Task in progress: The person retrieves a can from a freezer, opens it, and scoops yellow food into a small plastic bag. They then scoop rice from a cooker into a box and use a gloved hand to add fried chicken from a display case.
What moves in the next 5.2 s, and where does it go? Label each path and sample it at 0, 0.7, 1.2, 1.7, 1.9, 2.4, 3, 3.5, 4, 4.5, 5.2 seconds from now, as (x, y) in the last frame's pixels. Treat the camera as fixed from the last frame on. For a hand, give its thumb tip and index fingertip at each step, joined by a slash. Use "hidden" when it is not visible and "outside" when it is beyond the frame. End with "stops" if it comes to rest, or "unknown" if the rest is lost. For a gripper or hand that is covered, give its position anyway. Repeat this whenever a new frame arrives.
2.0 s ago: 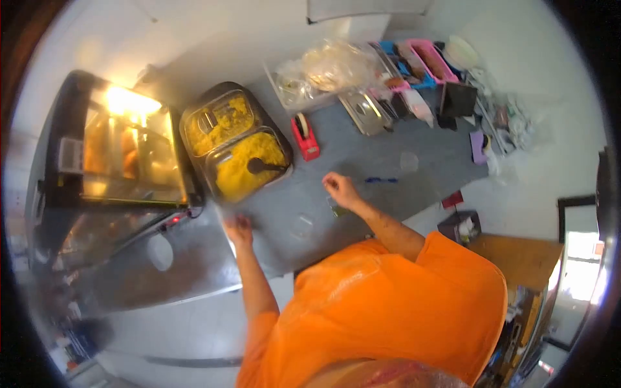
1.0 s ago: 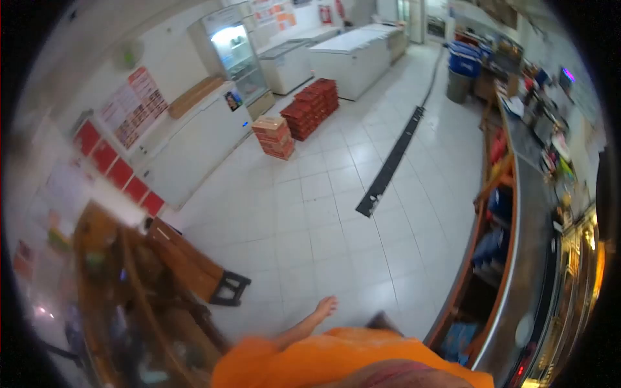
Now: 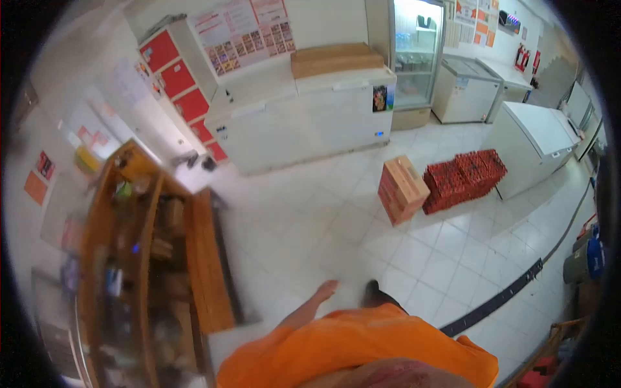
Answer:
sliding glass freezer lid: (474, 66) (474, 66) (474, 66) (474, 66) (474, 66) (474, 66) (474, 76) (464, 64) (464, 55) (469, 54) (482, 52)
silver can with cream label: hidden hidden hidden hidden hidden hidden (462, 78) (462, 78) (459, 85) (478, 62) (484, 42)
left hand: (336, 286)/(337, 284) (316, 183)/(317, 182) (384, 102)/(383, 105) (428, 83)/(428, 85) (445, 82)/(443, 82) (455, 75)/(447, 76) (454, 70)/(449, 72) (479, 80)/(476, 81) (476, 71)/(471, 69) (476, 69)/(471, 69) (481, 68)/(479, 67)
right hand: (411, 313)/(411, 310) (396, 131)/(396, 132) (424, 119)/(423, 123) (445, 87)/(445, 90) (470, 111)/(470, 114) (492, 91)/(492, 93) (486, 76)/(489, 76) (476, 72)/(475, 73) (458, 87)/(456, 86) (480, 64)/(478, 63) (485, 43)/(482, 41)

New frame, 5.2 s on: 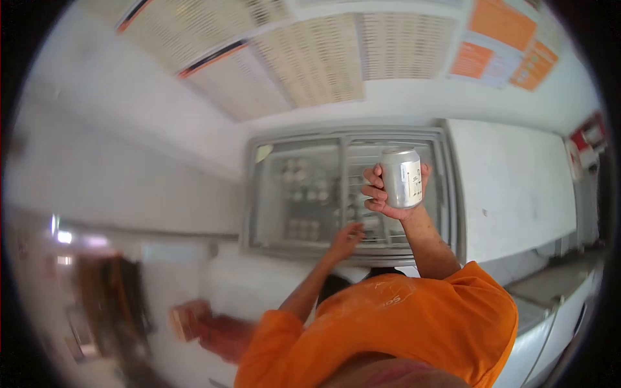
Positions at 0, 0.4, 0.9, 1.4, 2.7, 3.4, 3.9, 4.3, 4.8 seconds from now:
sliding glass freezer lid: (388, 194) (202, 289) hidden hidden hidden hidden hidden hidden hidden
silver can with cream label: (402, 178) (163, 291) (133, 319) (116, 314) (91, 309) (97, 339) (105, 363) (111, 375) (117, 384)
left hand: (361, 238)/(361, 226) (177, 315)/(173, 306) (128, 320)/(123, 312) (110, 317)/(112, 314) (91, 311)/(90, 311) (96, 343)/(97, 343) (108, 365)/(108, 365) (113, 377)/(114, 377) (121, 385)/(121, 384)
right hand: (425, 166)/(379, 170) (166, 270)/(159, 295) (128, 301)/(133, 316) (118, 307)/(123, 315) (90, 305)/(94, 312) (97, 336)/(102, 342) (103, 361)/(107, 364) (111, 374)/(113, 375) (117, 384)/(118, 385)

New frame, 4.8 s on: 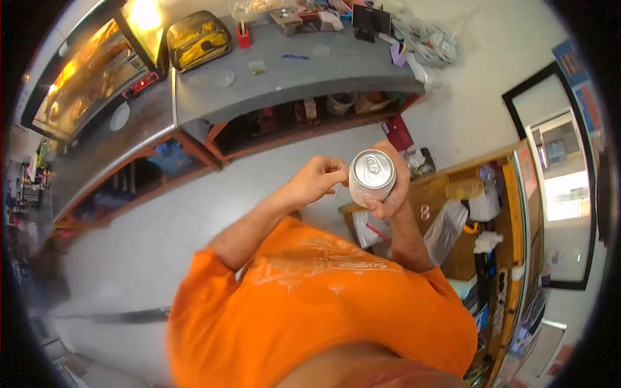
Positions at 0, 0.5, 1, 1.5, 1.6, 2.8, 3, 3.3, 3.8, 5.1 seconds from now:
silver can with cream label: (372, 178) (411, 36) outside (387, 4) (387, 5) hidden hidden hidden hidden hidden
black mesh food cover: (198, 41) (198, 41) (198, 41) (198, 41) (198, 41) (193, 42) (188, 28) stops
black scoop: hidden hidden hidden hidden hidden (205, 45) (204, 46) (198, 46) (210, 43) (226, 42)
left hand: (346, 174)/(347, 178) (381, 54)/(385, 53) (384, 53)/(384, 51) (358, 62)/(354, 63) (360, 57)/(357, 58) (173, 62)/(178, 61) (165, 41)/(168, 39) (158, 35)/(161, 33) (158, 38)/(162, 35) (164, 42)/(168, 39)
right hand: (367, 199)/(368, 159) (419, 37)/(407, 30) outside (384, 3)/(394, 1) outside (236, 56)/(237, 54) (219, 48)/(219, 44) (208, 47)/(206, 45) (221, 44)/(219, 45) (234, 36)/(232, 41)

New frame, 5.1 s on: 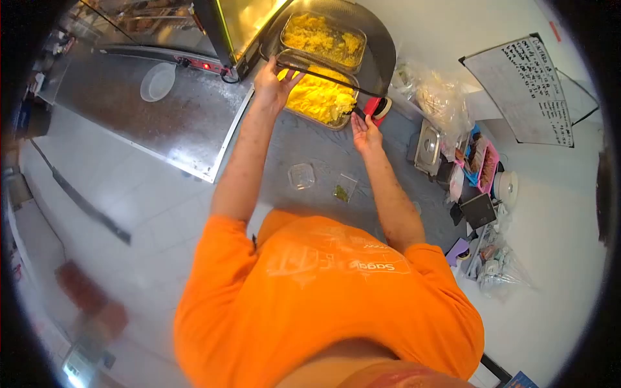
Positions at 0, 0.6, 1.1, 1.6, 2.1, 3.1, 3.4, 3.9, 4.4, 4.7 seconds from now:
black mesh food cover: (330, 47) (329, 62) (328, 66) (318, 68) (313, 65) (322, 73) stops
black scoop: (353, 109) (308, 172) (313, 169) (338, 114) stops
small clear plastic tub: (302, 176) (302, 176) (302, 176) (302, 176) (302, 176) (311, 173) (356, 200) (379, 218) (373, 215) (373, 214)
small clear plastic lid: (413, 211) (413, 211) (413, 211) (413, 211) (413, 211) (413, 211) (413, 210) (382, 217) (375, 213) (375, 212)
left hand: (274, 57)/(284, 55) (274, 62)/(282, 58) (272, 67)/(281, 63) (264, 79)/(273, 76) (258, 99)/(268, 97) (313, 189)/(309, 154) (350, 211)/(357, 180) (367, 223)/(382, 196) (374, 215)/(368, 209) (373, 215)/(367, 211)
right hand: (368, 115)/(361, 115) (320, 182)/(318, 177) (325, 181)/(322, 176) (336, 129)/(341, 119) (344, 172)/(353, 159) (380, 196)/(389, 188) (407, 212)/(423, 203) (378, 229)/(389, 210) (371, 227)/(381, 207) (377, 216)/(387, 205)

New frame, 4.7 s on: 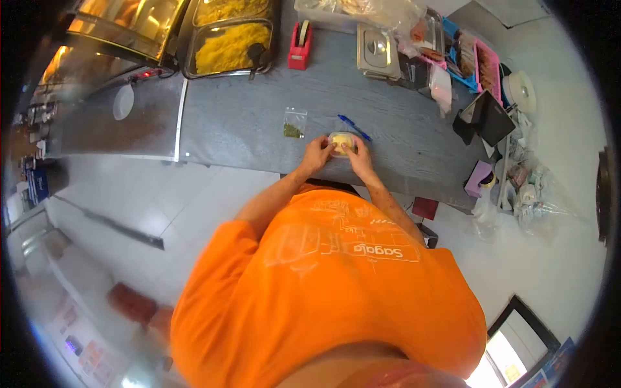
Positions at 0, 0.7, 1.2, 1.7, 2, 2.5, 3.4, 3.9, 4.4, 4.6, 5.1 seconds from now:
small clear plastic tub: (341, 145) (321, 121) (310, 121) (309, 125) (309, 125) hidden hidden hidden hidden hidden hidden
small clear plastic lid: (341, 143) (321, 118) (310, 119) (307, 123) (307, 123) hidden hidden hidden hidden hidden hidden
small zip bag of green herbs: (294, 123) (286, 113) (308, 114) (307, 118) (307, 118) hidden hidden hidden hidden hidden hidden
steel bowl: hidden hidden hidden hidden hidden hidden (41, 128) (53, 111) (46, 123) (47, 137) (48, 141)
steel bowl holding a white cup and pink spoon: hidden hidden hidden hidden hidden hidden (40, 128) (51, 111) (45, 122) (47, 136) (49, 140)
left hand: (335, 145)/(330, 144) (285, 117)/(281, 114) (306, 125)/(304, 119) (235, 214)/(232, 211) (239, 262)/(241, 260) (134, 222)/(137, 216) (95, 214)/(96, 213) (54, 158)/(55, 157) (49, 127)/(50, 126) (48, 140)/(48, 140) (50, 143)/(50, 143)
right hand: (343, 146)/(354, 131) (323, 120)/(331, 113) (344, 113)/(345, 105) (266, 193)/(270, 191) (214, 213)/(211, 204) (140, 187)/(142, 184) (52, 130)/(53, 129) (60, 100)/(63, 96) (52, 114)/(54, 111) (55, 130)/(56, 126) (54, 136)/(55, 131)

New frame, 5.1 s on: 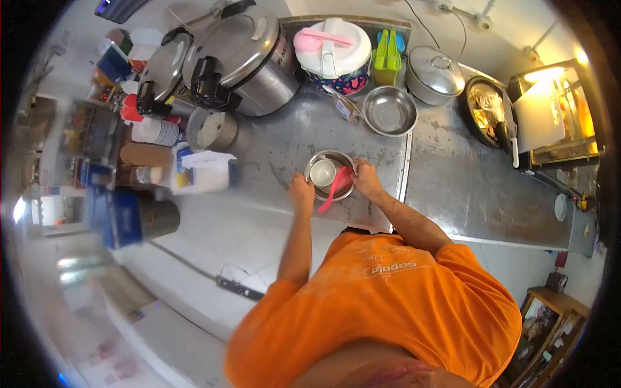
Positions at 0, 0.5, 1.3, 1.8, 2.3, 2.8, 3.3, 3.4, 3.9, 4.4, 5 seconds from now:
steel bowl: (330, 178) (332, 174) (398, 81) (345, 111) (299, 163) stops
steel bowl holding a white cup and pink spoon: (330, 175) (370, 143) (391, 114) stops
white paper takeaway box: (209, 172) (209, 172) (209, 172) (209, 172) (209, 172) (188, 182) (174, 169) (164, 166) stops
red and white takeaway box: hidden hidden hidden hidden hidden (128, 91) (128, 91) (128, 91) (128, 91) (129, 94) (114, 96)
left hand: (309, 181)/(304, 180) (323, 161)/(316, 153) (382, 100)/(382, 98) (329, 134)/(328, 131) (261, 176)/(256, 177) (197, 192)/(193, 191) (173, 177)/(167, 186) (155, 167)/(146, 175) (126, 113)/(127, 110) (125, 110)/(127, 107) (89, 106)/(89, 104)
right hand: (354, 173)/(355, 162) (395, 142)/(393, 136) (425, 118)/(431, 113) (447, 192)/(446, 191) (328, 141)/(327, 137) (284, 165)/(283, 162) (280, 175)/(278, 172) (274, 171)/(273, 167) (208, 164)/(209, 161) (219, 162)/(220, 161) (205, 165)/(207, 163)

